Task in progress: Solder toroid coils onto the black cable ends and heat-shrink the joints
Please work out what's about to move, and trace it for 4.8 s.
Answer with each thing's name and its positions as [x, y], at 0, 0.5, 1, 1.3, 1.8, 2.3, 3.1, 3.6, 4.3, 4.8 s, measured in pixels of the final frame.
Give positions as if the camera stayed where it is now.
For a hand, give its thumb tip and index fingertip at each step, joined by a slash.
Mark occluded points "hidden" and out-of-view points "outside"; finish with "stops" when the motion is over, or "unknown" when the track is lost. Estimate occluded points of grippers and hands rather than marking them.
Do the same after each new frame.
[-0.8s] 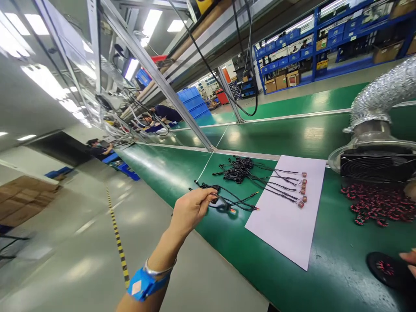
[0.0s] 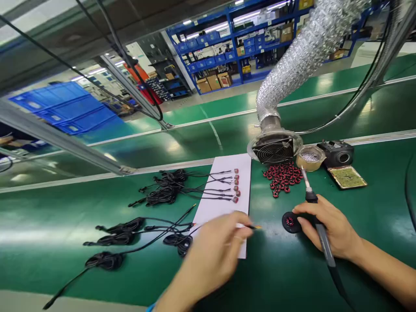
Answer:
coiled black cable: [180, 243] [187, 228] [187, 235] [186, 234] [191, 235] [192, 233] [189, 234] [189, 232] [195, 234] [196, 233]
soldering iron: [320, 225] [320, 223] [311, 221] [310, 221] [310, 227] [315, 221] [299, 226] [308, 228] [348, 232] [347, 228]
left hand: [241, 234]/[247, 236] [279, 215]/[281, 218] [278, 221]/[282, 227] [278, 222]/[281, 231] [280, 225]/[281, 235] [286, 217]/[283, 230] [286, 232]/[288, 242] [284, 222]/[279, 235] [281, 214]/[282, 224] [281, 214]/[282, 225]
right hand: [304, 216]/[297, 210] [296, 217]/[294, 203] [292, 219]/[288, 205] [293, 222]/[286, 207] [287, 224]/[290, 225] [293, 221]/[293, 214] [286, 223]/[279, 223] [293, 223]/[283, 223] [326, 227]/[315, 214] [322, 221]/[315, 216]

